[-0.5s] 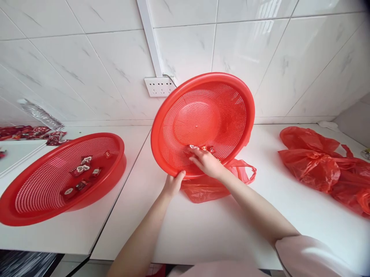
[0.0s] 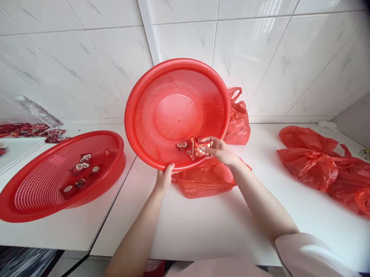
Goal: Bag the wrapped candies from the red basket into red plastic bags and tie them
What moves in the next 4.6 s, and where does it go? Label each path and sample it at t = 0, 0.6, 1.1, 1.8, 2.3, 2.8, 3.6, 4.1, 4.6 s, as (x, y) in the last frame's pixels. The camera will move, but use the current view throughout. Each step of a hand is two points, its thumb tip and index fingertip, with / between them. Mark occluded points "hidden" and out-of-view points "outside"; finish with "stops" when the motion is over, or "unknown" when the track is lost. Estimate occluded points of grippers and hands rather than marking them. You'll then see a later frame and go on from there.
red plastic colander basket: (177, 115) (172, 113) (177, 116) (170, 113) (179, 116) (173, 113) (185, 120) (183, 117) (172, 114)
dark patterned wrapped candy: hidden hidden (192, 158) (217, 177) stops
right hand: (200, 149)/(201, 143) (197, 153)/(197, 151) (196, 158)/(194, 158) (214, 151)/(215, 151) (201, 163)/(192, 156) (205, 162)/(206, 164) (198, 156)/(194, 157) (201, 156)/(196, 154) (203, 163)/(199, 160)

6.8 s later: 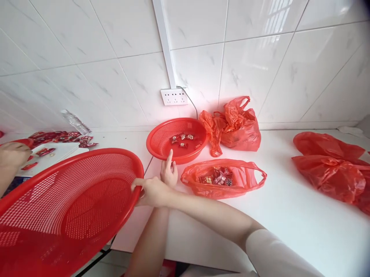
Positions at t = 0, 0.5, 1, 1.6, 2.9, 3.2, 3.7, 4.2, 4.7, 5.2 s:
red plastic colander basket: (72, 206) (91, 180) (98, 176) stops
red plastic bag: (221, 178) (221, 178) (220, 183) (230, 163) (214, 165) (224, 174) (221, 179) (223, 170) stops
left hand: (176, 162)/(174, 154) (180, 166)/(179, 162) (188, 177)/(182, 183) (165, 145)/(166, 141) (205, 148)/(212, 149) (203, 164)/(219, 163) (206, 165)/(220, 162) (188, 158)/(193, 159) (193, 164)/(184, 174) (196, 161)/(189, 169)
right hand: (133, 209)/(129, 195) (125, 192)/(126, 176) (192, 185)/(185, 170) (288, 132)/(295, 123) (221, 170)/(222, 164) (221, 150)/(211, 138) (217, 152)/(219, 156) (257, 126)/(257, 142) (250, 141)/(270, 152) (222, 170)/(217, 168)

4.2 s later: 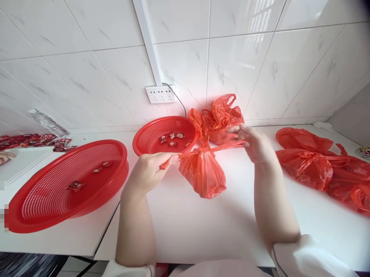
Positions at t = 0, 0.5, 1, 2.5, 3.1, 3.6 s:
red plastic bag: (203, 172) (208, 170) (208, 171) (297, 174) stops
red plastic bag: (302, 140) (302, 140) (302, 140) hidden (226, 147) (209, 172)
left hand: (174, 160)/(179, 160) (180, 165)/(171, 176) (183, 162)/(176, 171) (188, 163)/(188, 165) (197, 170)/(205, 165) (218, 185)/(219, 192)
right hand: (240, 125)/(241, 141) (235, 139)/(254, 149) (210, 169)/(205, 167) unknown

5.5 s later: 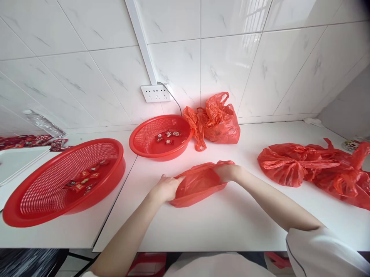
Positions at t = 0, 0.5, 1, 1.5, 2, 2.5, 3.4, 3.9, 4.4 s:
red plastic colander basket: (161, 137) (161, 137) (161, 137) (155, 136) (155, 120) (170, 120) (183, 121) (178, 123) (171, 122)
red plastic bag: (198, 185) (193, 177) (195, 180) (191, 175) stops
dark red wrapped candy: hidden hidden hidden hidden hidden hidden (177, 155) (185, 162) (196, 163)
left hand: (170, 193)/(186, 179) (197, 194)/(192, 170) (186, 187)/(190, 169) (164, 157)/(164, 154) (167, 161)/(168, 159) (175, 164)/(179, 159) (182, 167)/(184, 160) (180, 166)/(183, 161) (176, 164)/(179, 160)

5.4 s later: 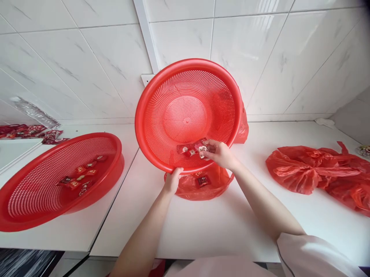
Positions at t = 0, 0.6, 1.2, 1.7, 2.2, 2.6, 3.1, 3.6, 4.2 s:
red plastic colander basket: (188, 116) (172, 114) (180, 114) (186, 116) (186, 116) (186, 117) (198, 121) (183, 119) (181, 120)
red and white wrapped candy: (203, 152) (207, 173) stops
red wrapped candy with white circle: (185, 150) (177, 147) (181, 151) (180, 150) (183, 151) (185, 152) (191, 159) (197, 167) hidden
left hand: (182, 166)/(183, 166) (176, 164)/(178, 160) (178, 166)/(178, 161) (178, 167)/(177, 166) unknown
right hand: (199, 153)/(199, 147) (203, 155)/(200, 156) (198, 158)/(191, 148) (199, 168)/(196, 168) (203, 156)/(198, 156) (200, 161)/(198, 162) (195, 160)/(190, 155) (199, 160)/(199, 161) (202, 163)/(196, 162)

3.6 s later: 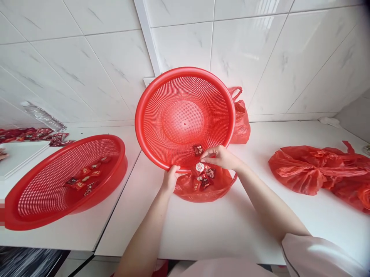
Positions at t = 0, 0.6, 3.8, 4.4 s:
red plastic colander basket: (185, 120) (183, 121) (59, 187) (59, 187)
red plastic bag: (204, 184) (204, 184) (204, 184) (205, 172)
left hand: (181, 166)/(184, 161) (180, 165)/(181, 163) (163, 159)/(159, 155) (164, 165)/(168, 166)
right hand: (201, 160)/(201, 161) (204, 163)/(198, 163) (179, 173)/(173, 163) (242, 144)/(235, 138)

